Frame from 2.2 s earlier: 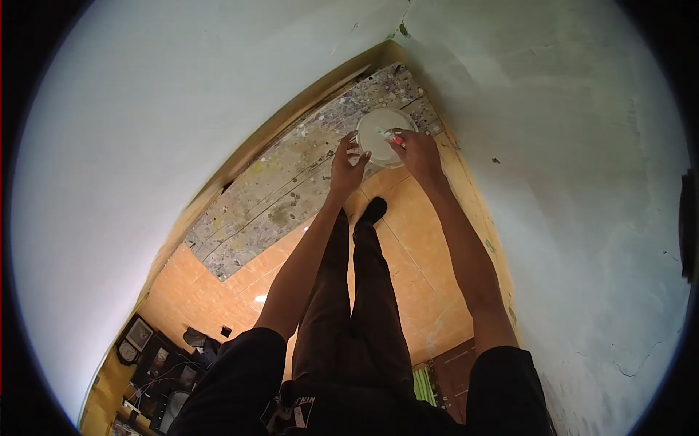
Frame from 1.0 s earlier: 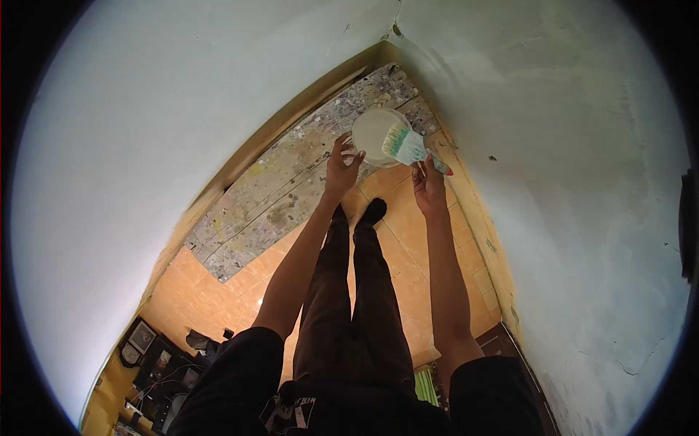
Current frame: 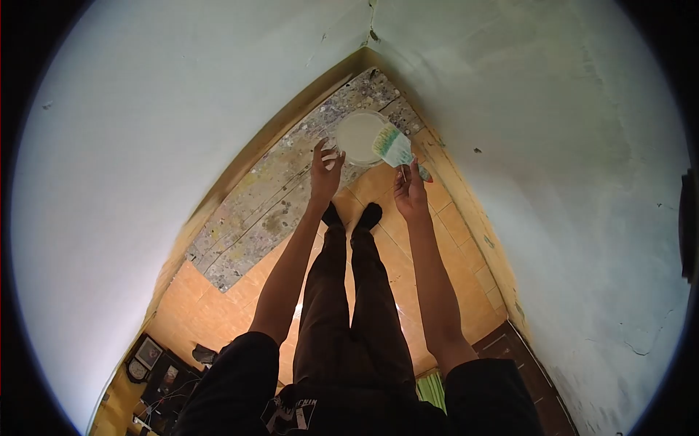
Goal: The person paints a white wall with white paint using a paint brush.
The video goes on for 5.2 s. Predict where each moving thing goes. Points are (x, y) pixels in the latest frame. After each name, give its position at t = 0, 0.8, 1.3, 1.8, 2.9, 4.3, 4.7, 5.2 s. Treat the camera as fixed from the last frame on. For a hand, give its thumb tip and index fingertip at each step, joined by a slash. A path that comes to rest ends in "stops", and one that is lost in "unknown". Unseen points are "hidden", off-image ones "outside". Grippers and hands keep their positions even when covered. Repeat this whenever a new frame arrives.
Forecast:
paint brush with red-tipped handle: (400, 154) (463, 208) (525, 368) (551, 416) (556, 426) (583, 406) (585, 410) (589, 414)
left hand: (343, 154)/(326, 138) (364, 246)/(357, 210) (452, 388)/(466, 355) (472, 418)/(482, 394) (549, 432)/(556, 419) (579, 402)/(581, 395) unknown
right hand: (415, 160)/(407, 157) (484, 229)/(469, 223) (527, 381)/(515, 375) (541, 424)/(539, 418) (549, 432)/(550, 428) (578, 412)/(580, 407) (582, 411)/(585, 412) (587, 415)/(589, 415)

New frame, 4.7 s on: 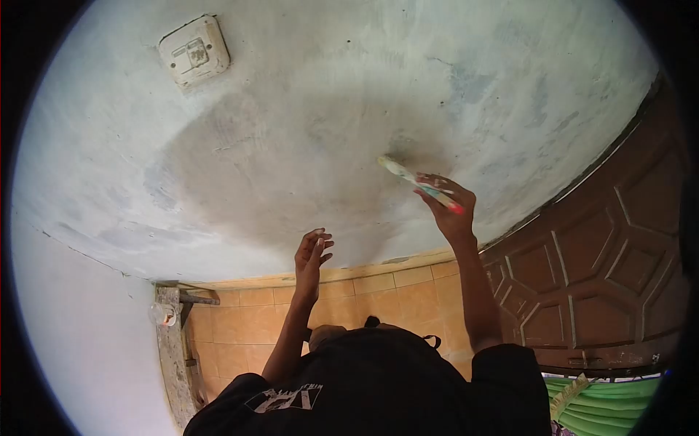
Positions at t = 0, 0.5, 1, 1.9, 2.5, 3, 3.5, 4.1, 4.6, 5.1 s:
paint brush with red-tipped handle: (419, 183) (419, 169) (438, 161) (415, 179) (454, 156) (433, 164) (407, 174) (455, 150) (416, 174) (426, 171)
right hand: (425, 192)/(426, 181) (425, 177)/(423, 169) (437, 167)/(439, 157) (419, 185)/(418, 176) (443, 163)/(446, 151) (431, 172)/(429, 162) (410, 179)/(412, 170) (449, 155)/(449, 144) (421, 178)/(418, 169) (429, 180)/(428, 172)

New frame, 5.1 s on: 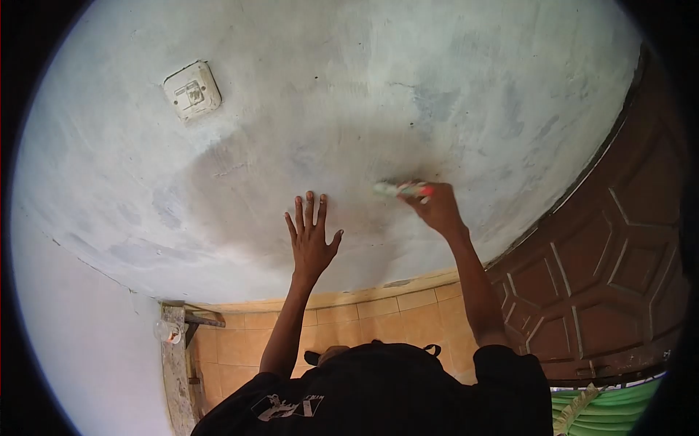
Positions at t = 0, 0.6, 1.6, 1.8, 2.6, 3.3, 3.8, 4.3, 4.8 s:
paint brush with red-tipped handle: (404, 190) (492, 96) (443, 143) (438, 164) (466, 91) (464, 121) (495, 115) (472, 122) (435, 133)
right hand: (407, 198)/(406, 191) (488, 102)/(488, 92) (451, 160)/(448, 147) (446, 169)/(445, 160) (462, 99)/(464, 93) (466, 125)/(468, 116) (497, 117)/(500, 111) (472, 128)/(474, 122) (432, 138)/(434, 123)

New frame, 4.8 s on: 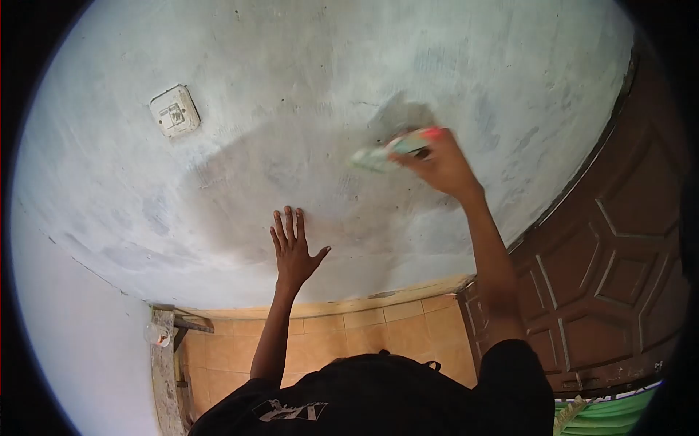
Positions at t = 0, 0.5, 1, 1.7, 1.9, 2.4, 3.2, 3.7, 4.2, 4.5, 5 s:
paint brush with red-tipped handle: (395, 150) (390, 133) (360, 198) (355, 236) (364, 206) (381, 188) (420, 132) (438, 138) (414, 158) (397, 175) (413, 210)
right hand: (392, 156)/(396, 141) (393, 137)/(397, 125) (359, 207)/(365, 197) (361, 248)/(352, 239) (366, 213)/(368, 202) (382, 198)/(380, 188) (420, 141)/(420, 131) (437, 153)/(437, 139) (414, 171)/(415, 163) (404, 181)/(403, 176) (430, 215)/(426, 209)

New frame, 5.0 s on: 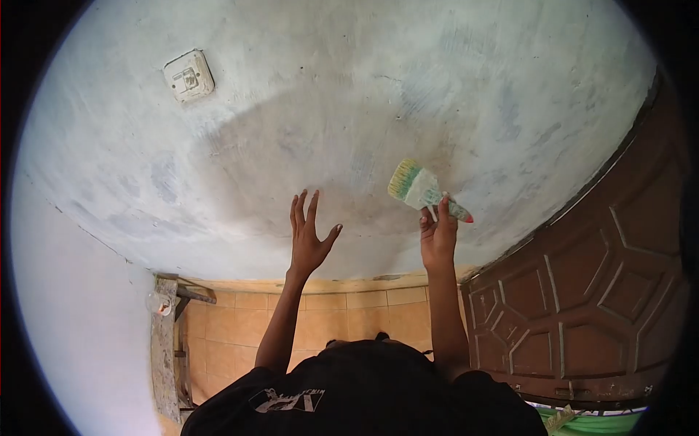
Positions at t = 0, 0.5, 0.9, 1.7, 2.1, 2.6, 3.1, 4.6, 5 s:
paint brush with red-tipped handle: (427, 192) (415, 210) (368, 232) (205, 291) (161, 284) (121, 286) (117, 304) (150, 298) (151, 299)
left hand: (338, 226)/(317, 192) (357, 252)/(354, 236) (307, 275)/(304, 263) (183, 322)/(182, 313) (151, 314)/(150, 306) (118, 318)/(117, 313) (107, 321)/(106, 316) (146, 307)/(146, 307) (149, 309)/(149, 308)
right hand: (444, 198)/(441, 193) (433, 218)/(424, 216) (383, 237)/(369, 239) (215, 291)/(204, 296) (168, 282)/(160, 289) (126, 282)/(121, 288) (121, 304)/(116, 305) (148, 300)/(152, 298) (150, 302)/(152, 298)

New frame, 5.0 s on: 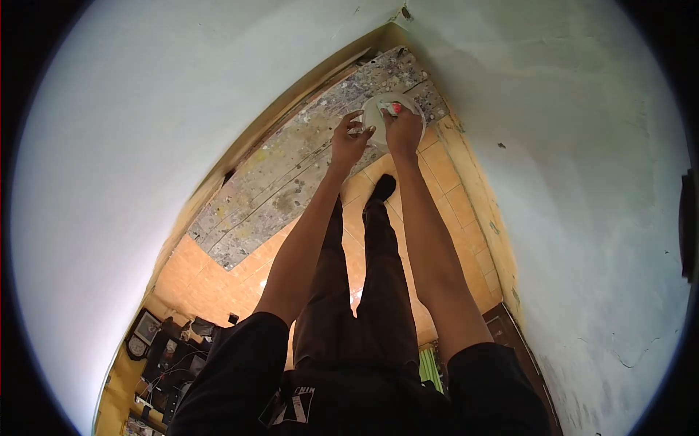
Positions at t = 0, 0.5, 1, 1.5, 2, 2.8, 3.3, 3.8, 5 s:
paint brush with red-tipped handle: (391, 108) (391, 111) (389, 111) (391, 112) (393, 117) (393, 121) (394, 121) (395, 120) (608, 294)
left hand: (373, 128)/(361, 112) (374, 128)/(361, 112) (374, 128)/(362, 111) (373, 128)/(361, 112) (374, 129)/(362, 113) (374, 127)/(361, 112) (377, 127)/(363, 112) (375, 129)/(362, 113) (445, 135)/(436, 106)
right hand: (385, 112)/(393, 106) (382, 116)/(388, 111) (380, 116)/(386, 111) (383, 118)/(389, 113) (389, 124)/(394, 121) (390, 124)/(395, 122) (394, 128)/(395, 121) (394, 127)/(399, 123) (606, 294)/(611, 287)

